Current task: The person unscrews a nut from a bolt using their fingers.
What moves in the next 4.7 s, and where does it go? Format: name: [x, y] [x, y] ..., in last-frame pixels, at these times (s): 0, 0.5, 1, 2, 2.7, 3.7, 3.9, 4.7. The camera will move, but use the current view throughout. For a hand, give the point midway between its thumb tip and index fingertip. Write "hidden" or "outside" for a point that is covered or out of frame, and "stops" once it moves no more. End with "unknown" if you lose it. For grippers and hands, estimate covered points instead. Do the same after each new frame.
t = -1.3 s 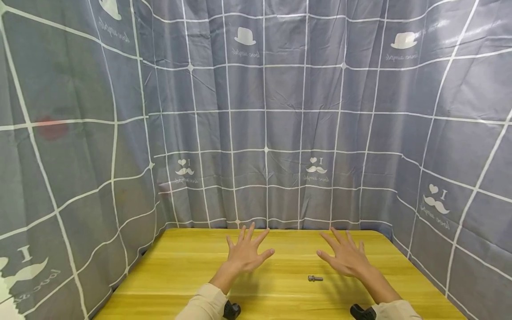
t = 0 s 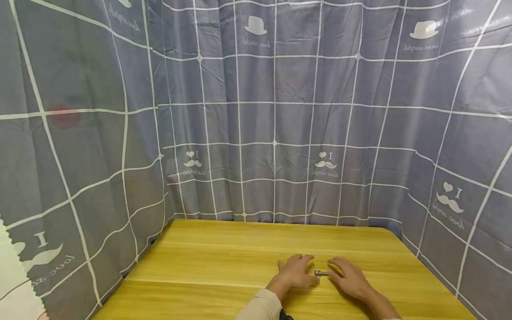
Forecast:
silver metal bolt: [322, 274] [320, 274] [321, 273] [319, 247] [304, 228] [287, 216] stops
small silver hex nut: [318, 273] [319, 274] [319, 272] [316, 246] [301, 227] [289, 216] stops
left hand: [314, 269] [317, 278] [317, 275] [313, 249] [297, 227] [286, 217] stops
right hand: [325, 268] [323, 275] [324, 274] [322, 250] [306, 230] [287, 217] stops

